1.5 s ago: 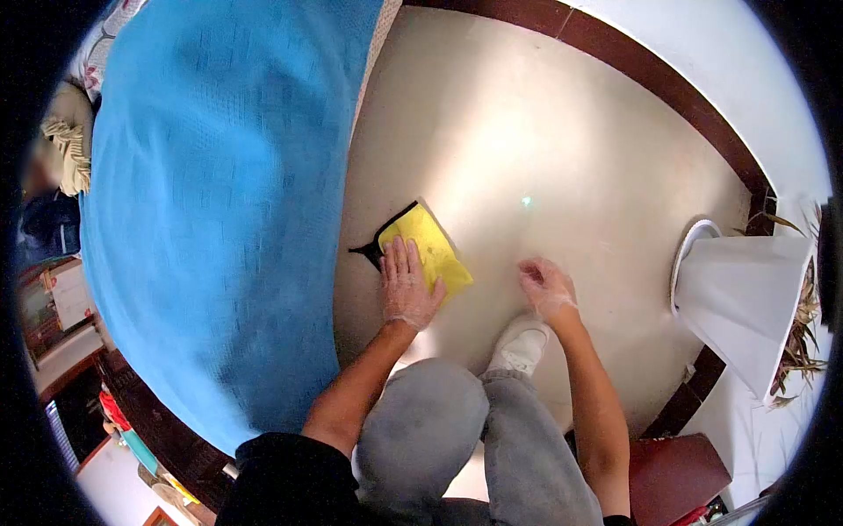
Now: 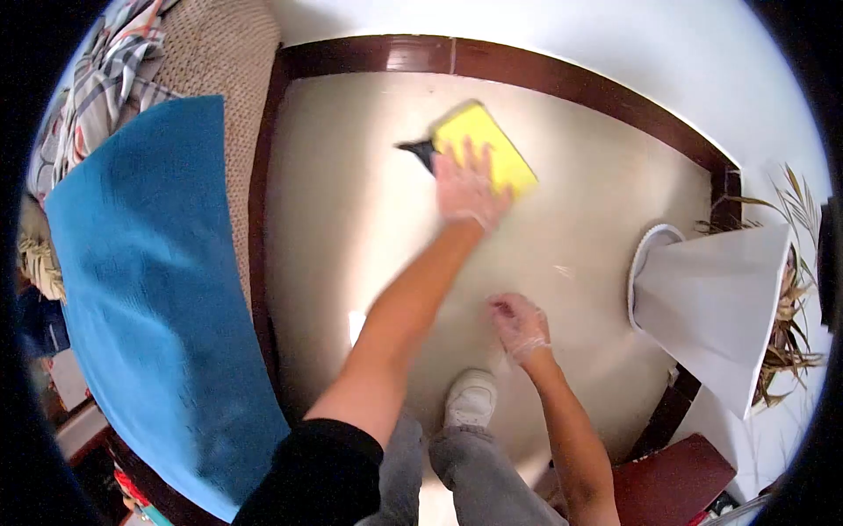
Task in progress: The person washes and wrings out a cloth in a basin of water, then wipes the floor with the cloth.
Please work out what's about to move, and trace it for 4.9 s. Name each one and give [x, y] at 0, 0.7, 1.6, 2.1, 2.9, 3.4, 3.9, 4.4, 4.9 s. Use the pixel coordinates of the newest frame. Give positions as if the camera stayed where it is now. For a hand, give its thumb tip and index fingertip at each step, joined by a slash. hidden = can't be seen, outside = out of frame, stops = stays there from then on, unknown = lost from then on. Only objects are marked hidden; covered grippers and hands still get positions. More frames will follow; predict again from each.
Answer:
yellow cloth with black trim: [477, 153] [559, 212] [596, 234] [409, 300] [509, 320] [565, 346] [557, 350] [529, 333] [502, 361]
left hand: [508, 187]/[483, 143] [448, 289]/[423, 201] [440, 281]/[427, 193] [387, 274]/[385, 244] [375, 368]/[383, 306] unknown
right hand: [497, 312]/[497, 300] [534, 224]/[552, 187] [585, 242]/[600, 219] [382, 310]/[381, 289] [490, 331]/[511, 309] [547, 347]/[563, 336] [541, 355]/[563, 338] [517, 351]/[527, 322] [499, 372]/[501, 346]

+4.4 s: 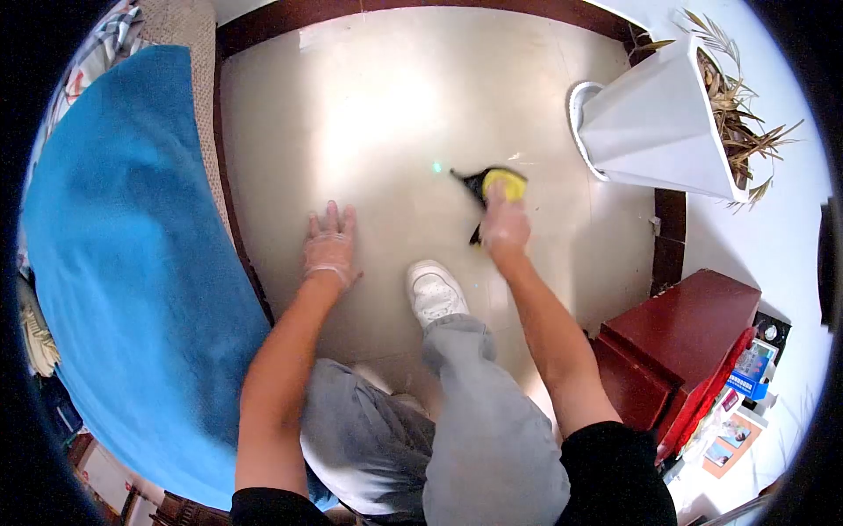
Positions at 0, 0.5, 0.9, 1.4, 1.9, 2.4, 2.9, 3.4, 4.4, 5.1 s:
yellow cloth with black trim: [499, 196] [484, 232] [484, 236] [522, 263] [536, 261] [515, 289] [551, 200] [483, 165] [413, 145] [248, 177]
left hand: [359, 272]/[348, 207] [361, 269]/[350, 206] [360, 270]/[349, 204] [364, 269]/[350, 204] [363, 266]/[351, 202] [368, 269]/[352, 204] [366, 265]/[357, 201] [357, 270]/[353, 211] [325, 237]/[324, 239] [339, 302]/[328, 284]
right hand: [494, 216]/[494, 187] [486, 244]/[478, 217] [485, 249]/[476, 220] [519, 276]/[525, 247] [531, 264]/[539, 240] [504, 313]/[512, 282] [523, 204]/[542, 194] [484, 200]/[484, 176] [434, 180]/[428, 150] [269, 202]/[257, 199]

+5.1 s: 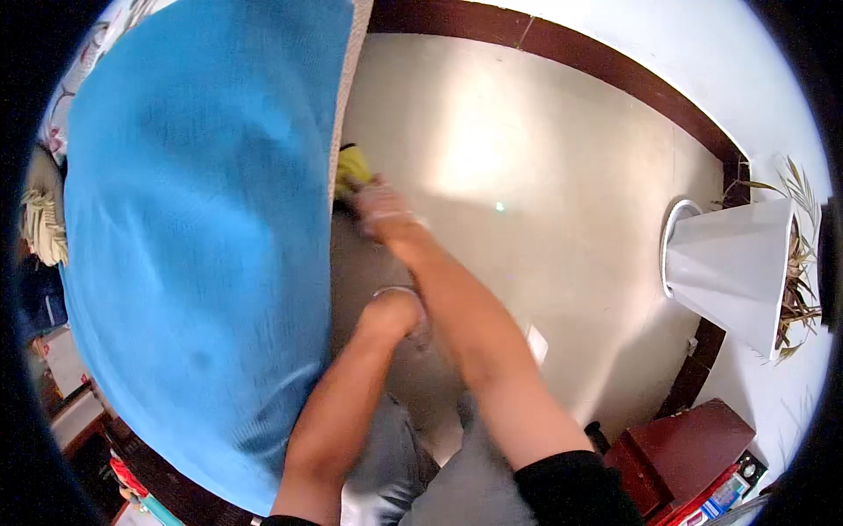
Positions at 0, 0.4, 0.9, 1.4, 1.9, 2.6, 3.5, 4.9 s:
yellow cloth with black trim: [350, 174] [621, 248] [404, 132] [592, 235] [592, 305] [584, 380] [579, 397] [595, 388]
left hand: [417, 346]/[407, 321] [442, 354]/[443, 323] [458, 354]/[481, 311] [460, 335]/[462, 323] [457, 338]/[455, 313] [435, 385]/[463, 316] [434, 383]/[460, 319] [431, 417]/[437, 393]
right hand: [365, 209]/[352, 200] [603, 278]/[615, 252] [416, 166]/[418, 155] [576, 272]/[592, 248] [353, 285]/[352, 256] [558, 403]/[576, 389] [563, 415]/[572, 411] [579, 384]/[602, 384]

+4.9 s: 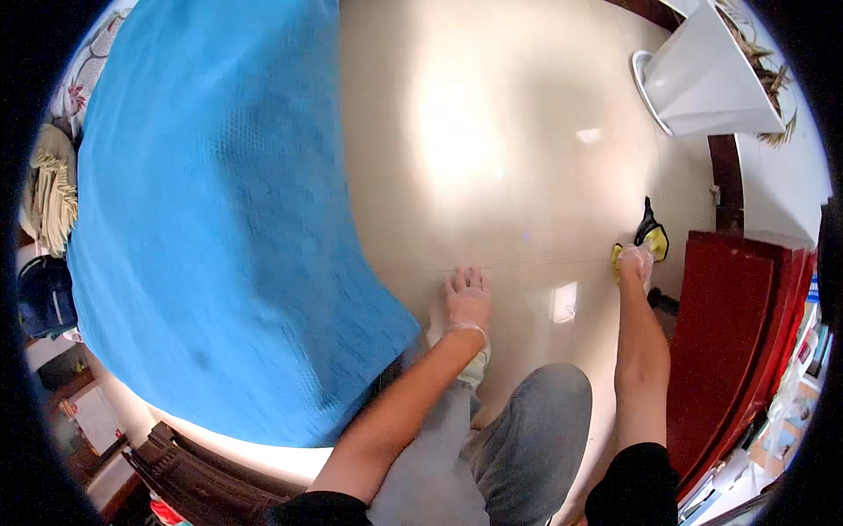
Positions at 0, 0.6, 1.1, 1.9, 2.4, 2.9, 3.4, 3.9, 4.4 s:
yellow cloth with black trim: [645, 245] [632, 229] [619, 214] [588, 292] [606, 332] [599, 325] [599, 327] [596, 359] [594, 390]
left hand: [479, 303]/[479, 274] [488, 301]/[481, 271] [480, 297]/[484, 275] [459, 305]/[459, 281] [455, 321]/[455, 306] [431, 368]/[436, 343] [442, 374]/[434, 309] [438, 364]/[430, 305] [445, 369]/[431, 306]
right hand: [627, 246]/[650, 240] [346, 213]/[350, 200] [603, 233]/[620, 214] [575, 320]/[585, 297] [577, 349]/[594, 334] [575, 344]/[596, 327] [573, 347]/[593, 330] [603, 361]/[605, 352] [596, 413]/[610, 411]

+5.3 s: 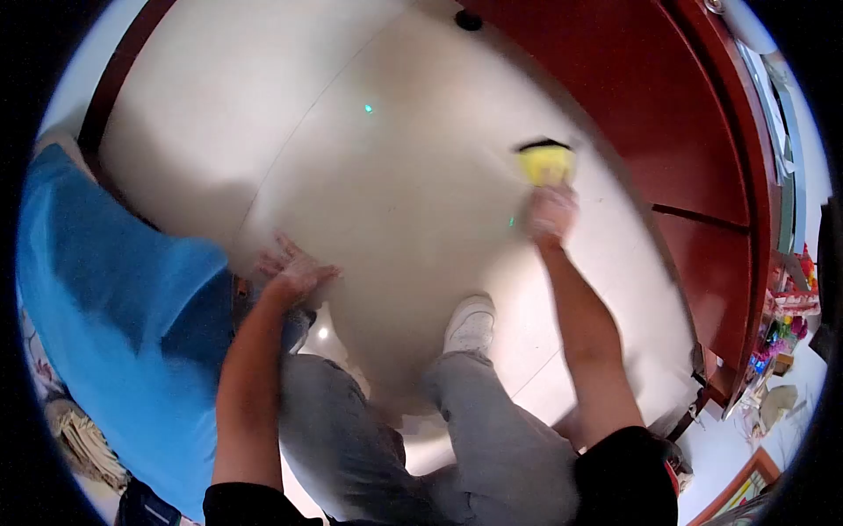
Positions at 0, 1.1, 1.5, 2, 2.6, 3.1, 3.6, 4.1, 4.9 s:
yellow cloth with black trim: [547, 171] [483, 157] [480, 161] [492, 198] [441, 152] [618, 302] [478, 182] [596, 318] [459, 216]
left hand: [339, 269]/[280, 236] [268, 308]/[263, 311] [295, 276]/[289, 276] [392, 257]/[389, 220] [436, 312]/[433, 247] [440, 317]/[443, 241] [426, 320]/[441, 257] [377, 286]/[396, 243] [378, 341]/[371, 269]
right hand: [540, 190]/[545, 174] [483, 185]/[483, 162] [462, 192]/[468, 192] [490, 230]/[493, 223] [435, 200]/[436, 188] [604, 305]/[606, 306] [473, 230]/[475, 213] [575, 327]/[594, 318] [436, 249]/[448, 225]

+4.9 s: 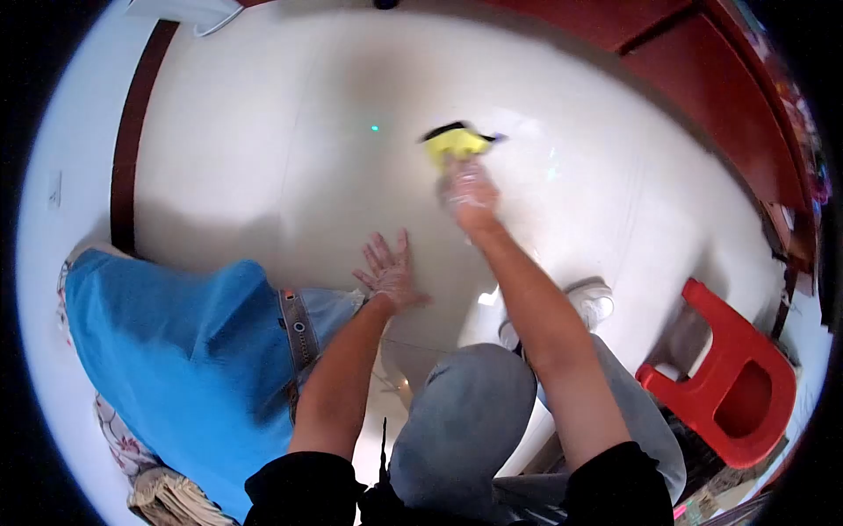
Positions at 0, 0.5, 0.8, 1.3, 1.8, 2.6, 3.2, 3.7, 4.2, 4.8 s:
yellow cloth with black trim: [457, 150] [542, 160] [629, 235] [344, 249] [396, 224] [375, 201] [504, 196] [370, 219] [439, 150] [552, 111]
left hand: [431, 300]/[399, 232] [429, 304]/[405, 237] [415, 326]/[361, 280] [411, 340]/[359, 289] [405, 340]/[361, 290] [394, 331]/[354, 292] [402, 329]/[356, 291] [406, 330]/[359, 291] [409, 333]/[360, 292] unknown
right hand: [449, 188]/[452, 163] [545, 187]/[548, 162] [606, 245]/[621, 224] [362, 260]/[362, 248] [412, 239]/[402, 217] [372, 216]/[375, 199] [489, 203]/[500, 190] [384, 219]/[394, 211] [437, 147]/[456, 139] [539, 106]/[556, 116]

